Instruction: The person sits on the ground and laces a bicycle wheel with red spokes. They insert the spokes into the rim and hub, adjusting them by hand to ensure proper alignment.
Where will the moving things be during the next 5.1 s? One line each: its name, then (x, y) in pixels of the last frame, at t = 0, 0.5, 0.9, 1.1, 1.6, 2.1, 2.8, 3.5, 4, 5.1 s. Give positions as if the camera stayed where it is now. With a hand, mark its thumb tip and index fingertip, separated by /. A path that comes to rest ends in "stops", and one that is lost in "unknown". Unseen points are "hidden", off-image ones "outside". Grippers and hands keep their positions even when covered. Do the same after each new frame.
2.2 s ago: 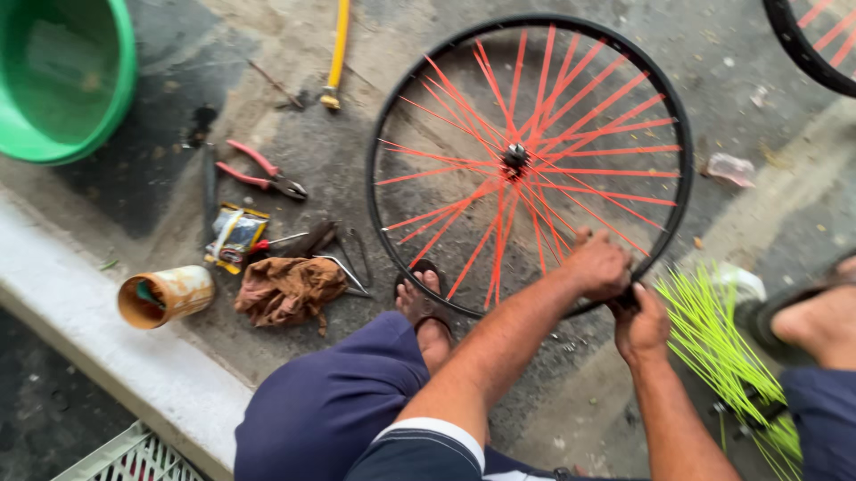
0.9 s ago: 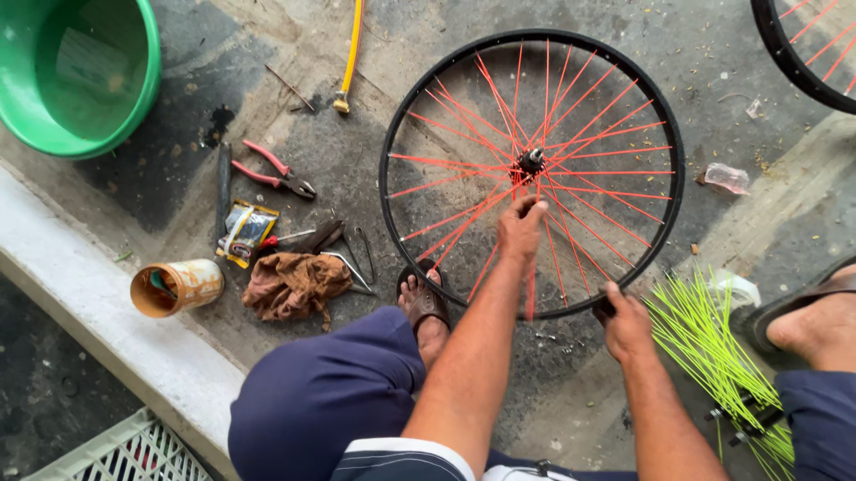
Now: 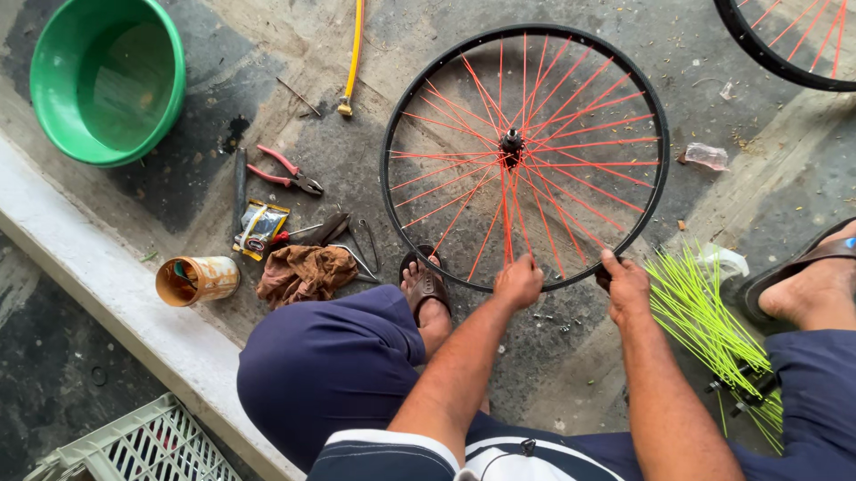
left hand: (537, 271)/(531, 265) (588, 269)/(576, 259) (594, 259)/(581, 253) (595, 255)/(583, 251) (597, 255)/(585, 250) (596, 256)/(586, 251) (600, 257)/(589, 252) (603, 261)/(593, 248) (605, 259)/(584, 249) (605, 258)/(592, 242)
right hand: (605, 253)/(603, 259) (648, 269)/(649, 258) (636, 272)/(646, 270) (620, 280)/(627, 275) (612, 279)/(619, 272) (616, 281)/(624, 276) (611, 281)/(625, 276) (610, 277)/(615, 269) (608, 275)/(614, 268) (591, 288)/(595, 284)

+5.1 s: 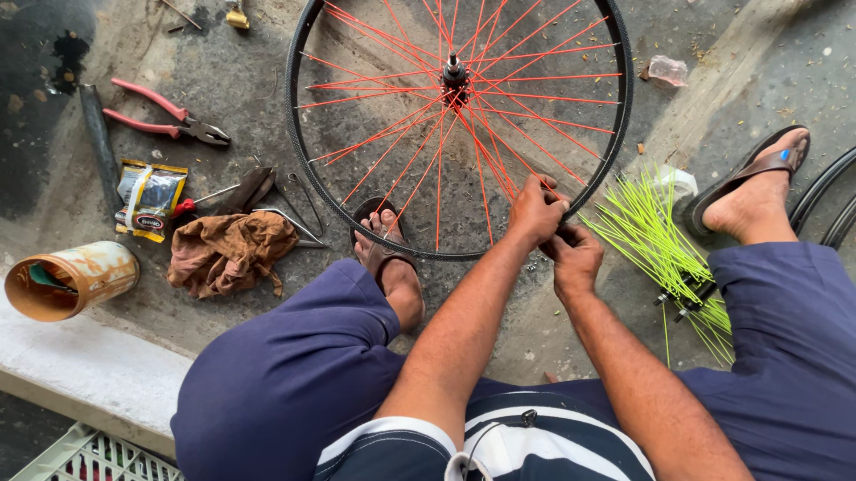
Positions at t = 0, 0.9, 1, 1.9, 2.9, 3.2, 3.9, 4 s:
black bicycle wheel with red spokes: (456, 87) (457, 93) (459, 89) (457, 99) (462, 92) (474, 95) (475, 78) (473, 81)
left hand: (566, 203)/(550, 185) (564, 216)/(565, 210) (569, 207)/(563, 207) (565, 218)/(566, 211) (571, 191)/(569, 182) (529, 182)/(513, 172) (554, 207)/(542, 197) (558, 206)/(546, 198)
right hand: (550, 234)/(552, 229) (567, 227)/(567, 215) (567, 223)/(567, 211) (571, 221)/(571, 209) (575, 216)/(574, 203) (580, 220)/(582, 209) (572, 242)/(578, 233) (573, 243)/(579, 234)

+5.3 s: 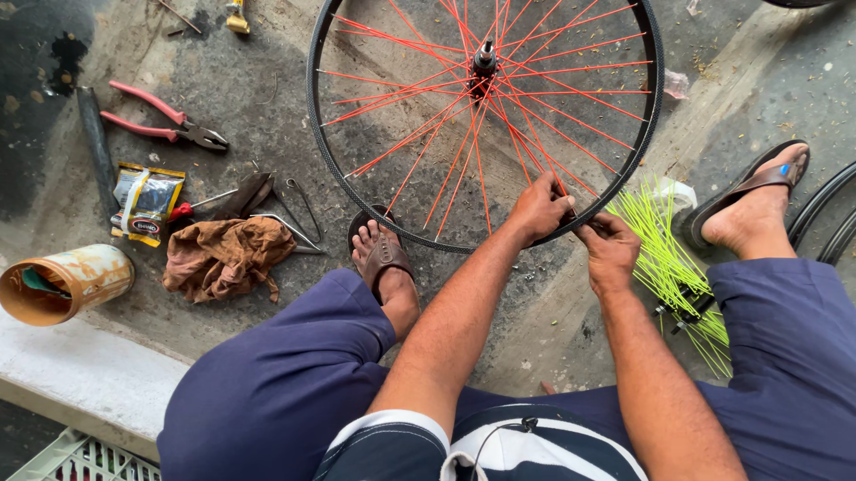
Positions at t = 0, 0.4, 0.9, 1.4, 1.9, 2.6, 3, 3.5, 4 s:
left hand: (571, 201)/(562, 195) (577, 208)/(567, 190) (570, 209)/(557, 190) (574, 207)/(558, 189) (572, 205)/(556, 190) (557, 199)/(555, 201) (568, 215)/(572, 209) stops

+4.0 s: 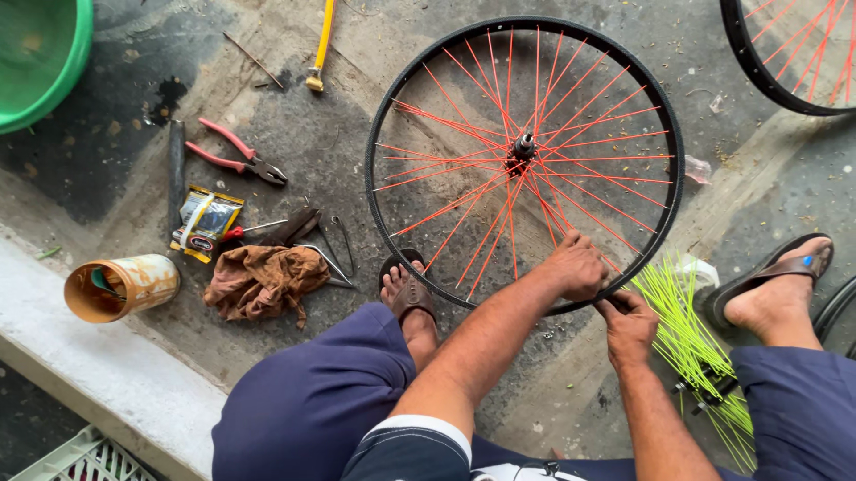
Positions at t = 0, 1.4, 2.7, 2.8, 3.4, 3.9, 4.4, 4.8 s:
black bicycle wheel with red spokes: (523, 156) (522, 156) (480, 178) (466, 182) (472, 189) (476, 184) stops
left hand: (599, 287)/(597, 284) (601, 284)/(593, 283) (506, 195)/(501, 202) (487, 206)/(478, 206) (450, 253)/(445, 246) (545, 253)/(539, 247) (543, 251)/(539, 245) (548, 243)/(540, 239)
right hand: (598, 299)/(607, 290) (599, 301)/(606, 294) (581, 272)/(613, 242) (575, 263)/(601, 235) (567, 268)/(577, 249) (507, 330)/(500, 311) (578, 298)/(571, 280) (532, 320)/(536, 284)

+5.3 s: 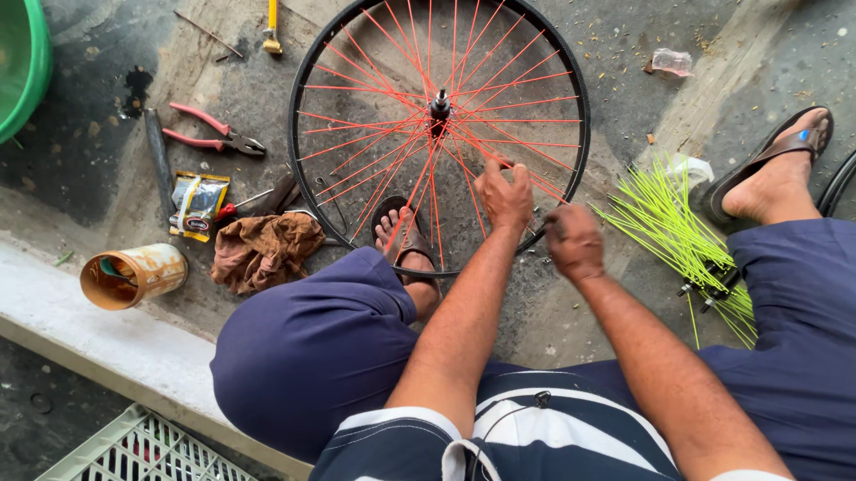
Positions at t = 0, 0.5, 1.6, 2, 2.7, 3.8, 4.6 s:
left hand: (517, 168)/(507, 165) (530, 192)/(512, 190) (565, 185)/(559, 186) (563, 184)/(556, 184) (564, 183)/(557, 185) (571, 201)/(571, 194) (578, 199)/(574, 195)
right hand: (550, 225)/(549, 217) (565, 243)/(563, 242) (584, 206)/(597, 195) (580, 205)/(595, 196) stops

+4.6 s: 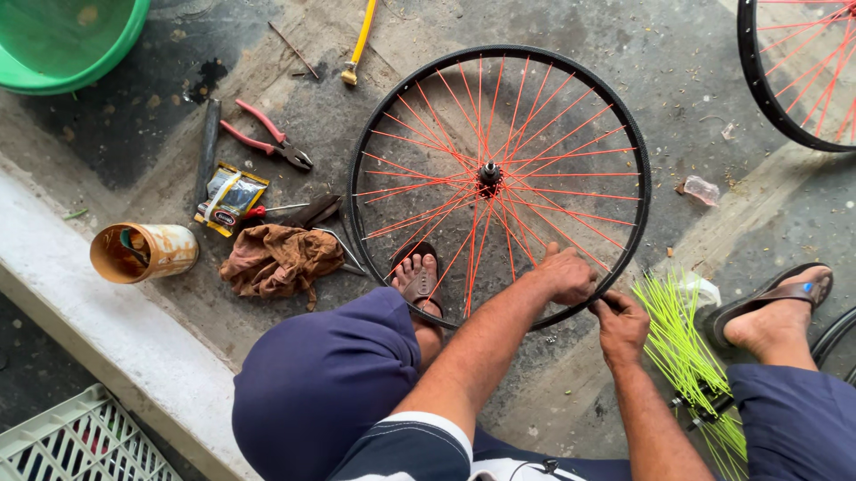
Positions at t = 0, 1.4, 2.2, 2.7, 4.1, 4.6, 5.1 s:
black bicycle wheel with red spokes: (494, 182) (495, 180) (496, 173) (499, 171) stops
left hand: (592, 292)/(588, 288) (593, 288)/(587, 287) (597, 280)/(588, 278) (545, 249)/(530, 242) (572, 278)/(563, 272) (574, 277)/(562, 273) (579, 278)/(567, 275)
right hand: (595, 300)/(599, 290) (591, 301)/(598, 292) (594, 298)/(602, 284) (593, 290)/(603, 276) (534, 331)/(535, 334) (582, 313)/(582, 306) (588, 305)/(600, 298)

